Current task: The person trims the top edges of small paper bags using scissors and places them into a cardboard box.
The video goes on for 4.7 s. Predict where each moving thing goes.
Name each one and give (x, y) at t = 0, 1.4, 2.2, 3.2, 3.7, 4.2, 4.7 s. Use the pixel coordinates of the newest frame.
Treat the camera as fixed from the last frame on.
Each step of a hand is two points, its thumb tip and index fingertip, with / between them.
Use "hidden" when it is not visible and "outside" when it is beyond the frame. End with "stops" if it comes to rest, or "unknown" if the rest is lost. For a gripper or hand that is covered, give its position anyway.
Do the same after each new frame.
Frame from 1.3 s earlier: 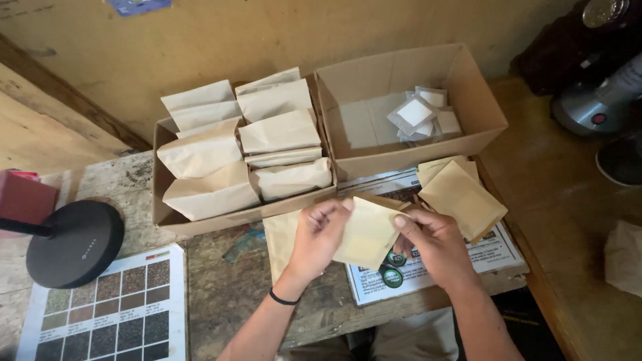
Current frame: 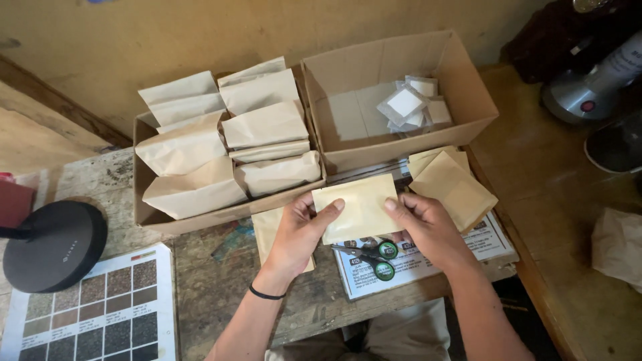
small kraft paper pouch: (357, 209) (366, 208) (338, 189) stops
green-handled scissors: (372, 256) (398, 252) (407, 243) (392, 244) stops
left hand: (342, 205)/(337, 204) (349, 213)/(353, 203) (326, 203)/(325, 181) stops
right hand: (381, 199)/(389, 229) (411, 264)/(407, 249) (400, 273)/(391, 244) (381, 269)/(378, 248) (381, 264)/(378, 258) stops

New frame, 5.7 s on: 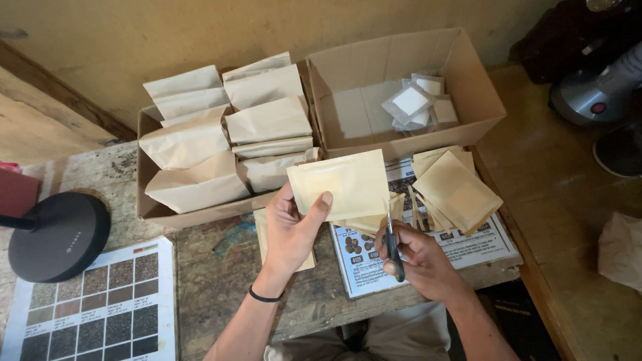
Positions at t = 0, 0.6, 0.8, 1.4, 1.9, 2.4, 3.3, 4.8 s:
small kraft paper pouch: (338, 187) (338, 186) (338, 187) (338, 188) (339, 188) (342, 190) (345, 193) (349, 197)

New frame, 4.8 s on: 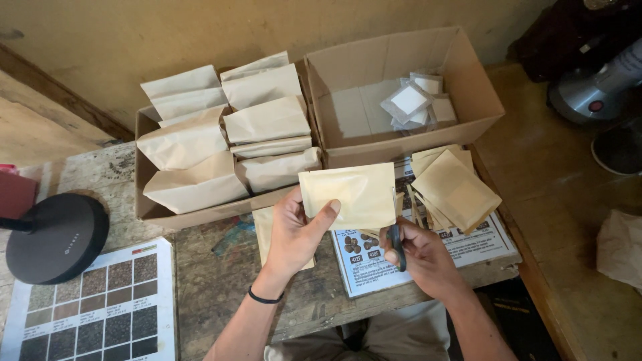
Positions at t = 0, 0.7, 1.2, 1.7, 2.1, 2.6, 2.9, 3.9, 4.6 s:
small kraft paper pouch: (348, 197) (349, 198) (351, 199) (352, 200) (354, 201) (355, 202) (355, 202) (358, 204) (360, 206)
green-handled scissors: (396, 237) (396, 235) (398, 235) (399, 233) (401, 232) (402, 230) (403, 230) (406, 226) (408, 223)
left hand: (335, 205)/(338, 185) (337, 206)/(337, 186) (338, 206)/(341, 189) (339, 207)/(341, 191) (340, 209)/(343, 192) (348, 204)/(344, 204) (350, 205)/(345, 204) (352, 208)/(349, 205) (352, 210)/(350, 205)
right hand: (381, 254)/(383, 252) (382, 250)/(383, 250) (383, 250)/(386, 249) (384, 246)/(386, 248) (386, 246)/(387, 244) (380, 239)/(390, 243) (382, 242)/(392, 246) (382, 239)/(398, 243) (381, 234)/(396, 240)

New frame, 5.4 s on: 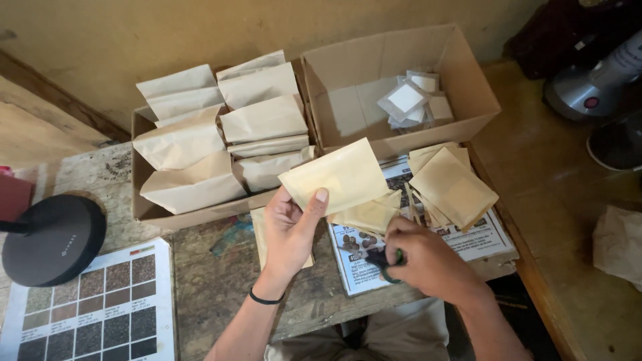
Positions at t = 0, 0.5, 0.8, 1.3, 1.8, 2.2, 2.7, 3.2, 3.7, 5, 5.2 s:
small kraft paper pouch: (334, 179) (345, 186) (356, 196) (364, 205) (368, 210) (366, 212) (362, 212) (349, 210) (369, 203) (366, 198) (365, 199)
left hand: (320, 196)/(322, 174) (331, 200)/(334, 183) (344, 206)/(346, 189) (356, 204)/(353, 203) (349, 200)/(353, 206) (333, 195)/(354, 208) (326, 231)/(327, 158) (339, 202)/(337, 150) (347, 157)/(368, 161) (363, 164)/(381, 176) (359, 166)/(377, 176)
right hand: (387, 273)/(396, 268) (390, 226)/(387, 224) (395, 216)/(404, 178) (405, 218)/(403, 198) (413, 214)/(396, 210) (393, 221)/(379, 217) (388, 224)/(373, 211) (372, 230)/(361, 214) (395, 233)/(397, 225) (373, 205)/(382, 213) (374, 209)/(383, 216)

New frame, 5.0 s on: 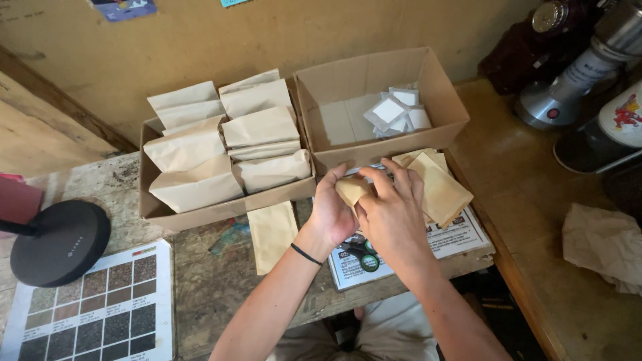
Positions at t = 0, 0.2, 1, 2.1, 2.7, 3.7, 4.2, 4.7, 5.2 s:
small kraft paper pouch: (352, 193) (351, 193) (360, 195) (359, 194) (336, 177) (363, 192) (344, 209) (268, 240) (270, 235)
white sachet in clear wrapper: hidden hidden hidden (366, 238) (373, 222) (367, 111) stops
left hand: (348, 163)/(364, 173) (345, 165)/(361, 174) (341, 173)/(365, 169) (379, 180)/(380, 176) (306, 157)/(344, 137) (366, 176)/(364, 197) (333, 215)/(320, 235) (261, 249)/(240, 251) (266, 249)/(259, 235)
right hand: (357, 198)/(366, 205) (358, 201)/(367, 207) (384, 213)/(386, 210) (373, 221)/(385, 207) (377, 219)/(380, 225) (370, 180)/(377, 190) (354, 216)/(359, 212) (283, 239)/(294, 237) (290, 238)/(291, 225)

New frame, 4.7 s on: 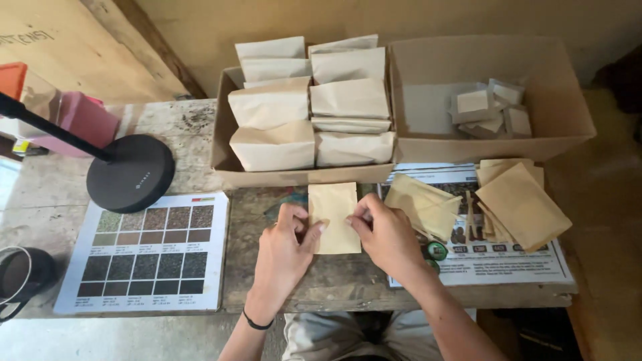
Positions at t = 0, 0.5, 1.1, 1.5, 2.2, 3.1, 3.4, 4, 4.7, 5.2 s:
green-handled scissors: (433, 253) (433, 253) (433, 253) (433, 253) (433, 253) (433, 253) (433, 253) (433, 253) (419, 242) (433, 221)
small kraft paper pouch: (419, 206) (419, 206) (424, 198) (427, 204) (441, 194) (434, 193) (423, 175) (432, 180) (434, 178) (422, 176)
left hand: (323, 225)/(301, 221) (327, 226)/(322, 209) (395, 220)/(394, 202) (420, 214)/(392, 189) (447, 183)/(445, 179) (435, 208)/(428, 195) (420, 192)/(418, 184) (424, 190)/(424, 187) (421, 187)/(421, 181) (406, 178)/(400, 168)
right hand: (348, 220)/(360, 220) (353, 220)/(355, 206) (428, 229)/(423, 211) (440, 239)/(440, 222) (471, 206)/(481, 195) (467, 179)/(454, 184) (467, 180)/(451, 203) (438, 219)/(444, 219) (430, 254)/(439, 247) (445, 219)/(448, 212)

